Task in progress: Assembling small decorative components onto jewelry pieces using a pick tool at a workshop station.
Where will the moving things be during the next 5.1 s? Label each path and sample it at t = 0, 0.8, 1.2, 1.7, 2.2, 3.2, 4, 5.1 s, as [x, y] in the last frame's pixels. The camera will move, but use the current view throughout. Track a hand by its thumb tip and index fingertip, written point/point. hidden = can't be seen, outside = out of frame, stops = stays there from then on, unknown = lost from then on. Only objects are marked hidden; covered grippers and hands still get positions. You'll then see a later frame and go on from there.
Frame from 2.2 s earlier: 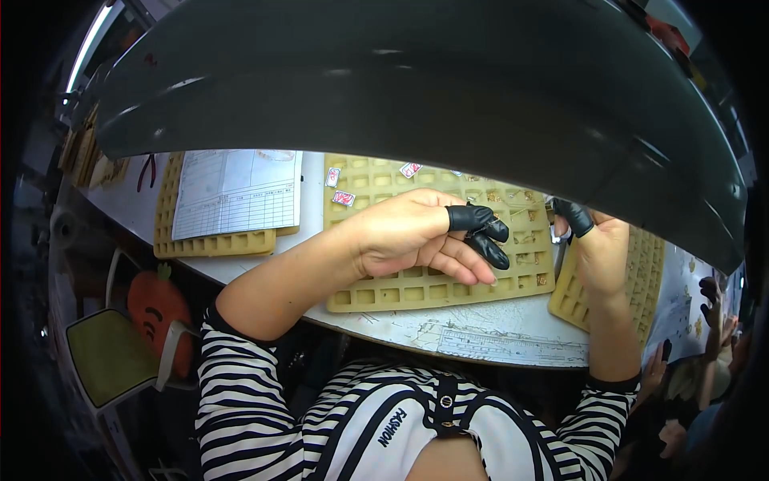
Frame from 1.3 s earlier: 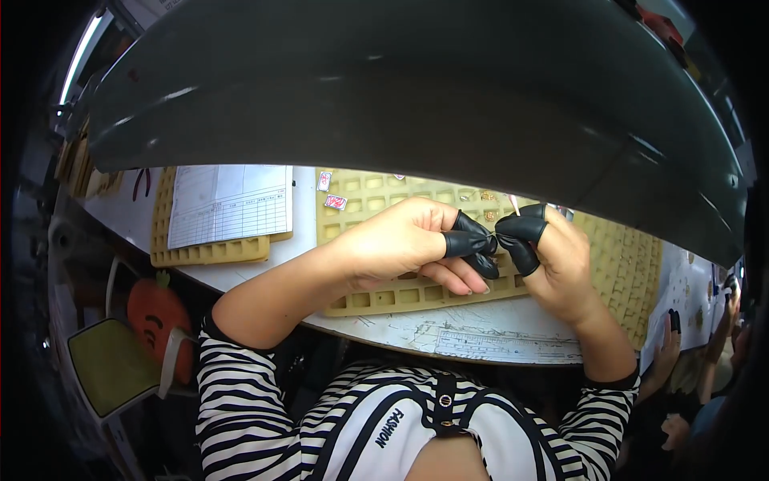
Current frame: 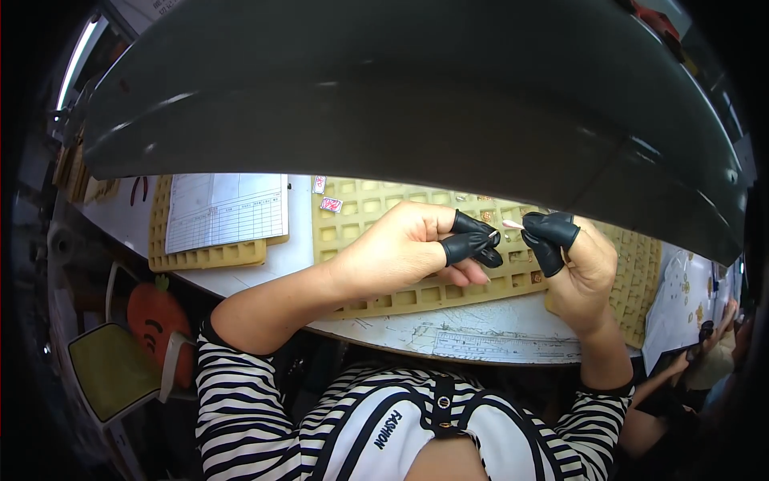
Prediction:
pink-tipped cotton swab: [524, 228] [521, 264] [521, 264] [525, 265] [528, 262] [525, 261] [527, 264] [533, 241]
left hand: [466, 247]/[488, 250] [462, 257]/[492, 254] [455, 258]/[492, 255] [453, 259]/[493, 255] [448, 257]/[494, 252] [476, 247]/[498, 251] stops
right hand: [537, 244]/[534, 231] [515, 266]/[509, 246] [515, 266]/[509, 246] [514, 264]/[509, 246] [510, 267]/[508, 242] [502, 268]/[506, 243] [503, 270]/[505, 242] [523, 243]/[520, 225]

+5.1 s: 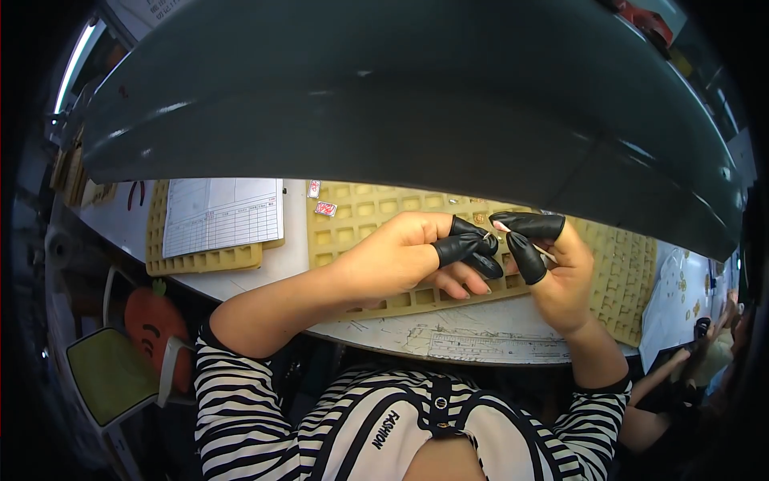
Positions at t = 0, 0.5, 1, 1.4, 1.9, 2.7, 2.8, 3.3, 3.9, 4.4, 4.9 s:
pink-tipped cotton swab: [526, 242] [523, 239] [499, 249] [497, 245] [501, 240] [515, 213] [516, 210] [512, 215] [517, 213] [516, 220] [517, 212]
thin gold chain with pendant: [488, 234] [485, 237] [484, 237] [485, 236] [483, 240] [485, 241] [485, 244] [490, 241] [489, 236] [430, 208] [404, 240]
left hand: [465, 245]/[489, 251] [472, 239]/[488, 258] [469, 238]/[486, 253] [467, 246]/[487, 253] [464, 248]/[486, 251] [462, 251]/[485, 259] [463, 252]/[484, 261] [455, 252]/[476, 256] [469, 236]/[478, 232] [330, 166]/[358, 193] [282, 249]/[312, 224]
right hand: [517, 244]/[513, 227] [519, 246]/[514, 226] [510, 254]/[504, 241] [508, 254]/[504, 238] [512, 252]/[506, 237] [529, 243]/[510, 225] [524, 243]/[500, 224] [505, 254]/[496, 238] [509, 254]/[504, 233] [521, 245]/[522, 242] [516, 240]/[514, 232]

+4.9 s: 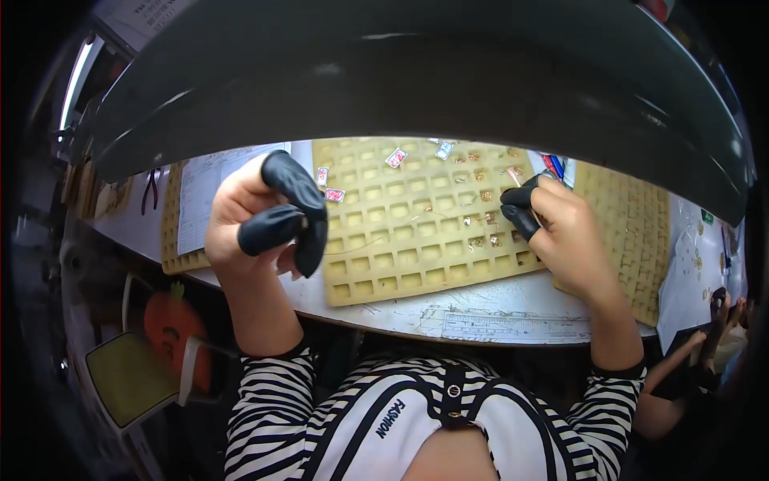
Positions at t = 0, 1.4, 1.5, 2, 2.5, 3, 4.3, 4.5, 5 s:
pink-tipped cotton swab: [521, 188] [564, 184] [613, 199] [629, 269] [633, 309] [616, 276] [489, 219] [490, 219] [516, 194]
thin gold chain with pendant: [406, 218] [501, 196] [527, 202] [616, 261] [614, 276] [620, 289] hidden hidden hidden
left hand: [283, 228]/[311, 204] [477, 226]/[491, 224] [481, 233]/[490, 234] [551, 230]/[553, 228] [602, 253]/[609, 244] [602, 274]/[607, 270] [449, 189]/[462, 185] [452, 195]/[466, 194] [470, 217]/[491, 203]
right hand: [523, 216]/[521, 208] [534, 198]/[538, 185] [582, 203]/[588, 193] [667, 284]/[672, 279] [625, 299]/[633, 299] [614, 302]/[621, 303] [517, 246]/[511, 240] [517, 244]/[513, 237] [523, 235]/[526, 228]

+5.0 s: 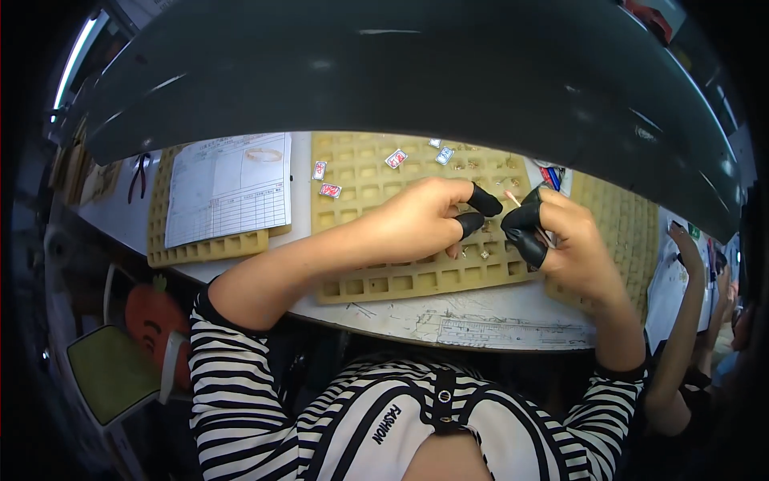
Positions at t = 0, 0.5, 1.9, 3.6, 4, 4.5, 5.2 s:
pink-tipped cotton swab: [518, 203] [491, 229] hidden [597, 210] [555, 217] [504, 225] [511, 243]
thin gold chain with pendant: [488, 226] [488, 226] [503, 227] [526, 199] [529, 199] [486, 192] [455, 156]
left hand: [471, 222]/[491, 210] [451, 220]/[478, 205] [466, 238]/[488, 240] [476, 219]/[488, 229] [467, 217]/[472, 230] [455, 201]/[473, 200] [416, 144]/[434, 161]
right hand: [522, 243]/[526, 236] [510, 260]/[513, 257] [527, 237]/[520, 218] [605, 191]/[598, 191] [649, 189]/[646, 171] [504, 262]/[502, 246] [505, 272]/[520, 268]

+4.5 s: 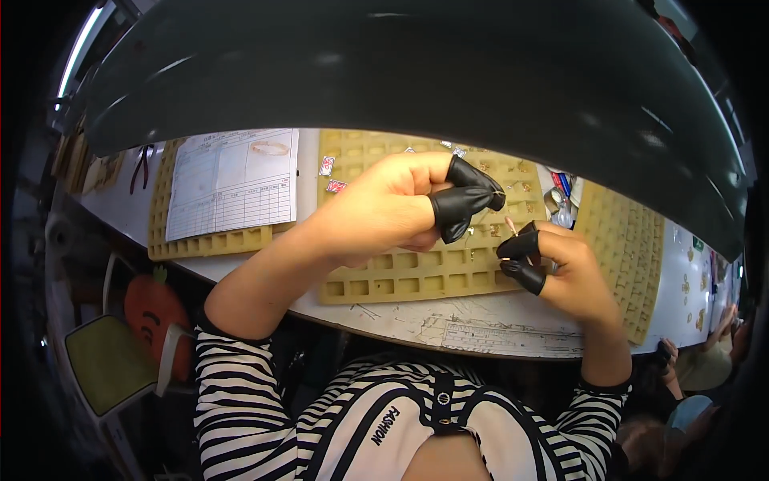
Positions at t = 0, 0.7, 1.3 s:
pink-tipped cotton swab: [514, 231] [520, 250] [529, 214]
thin gold chain with pendant: [500, 197] [472, 159] [490, 253]
left hand: [469, 205]/[487, 205] [434, 145]/[450, 163] [504, 191]/[520, 215]
right hand: [513, 268]/[511, 252] [513, 278]/[528, 275] [539, 252]/[544, 249]

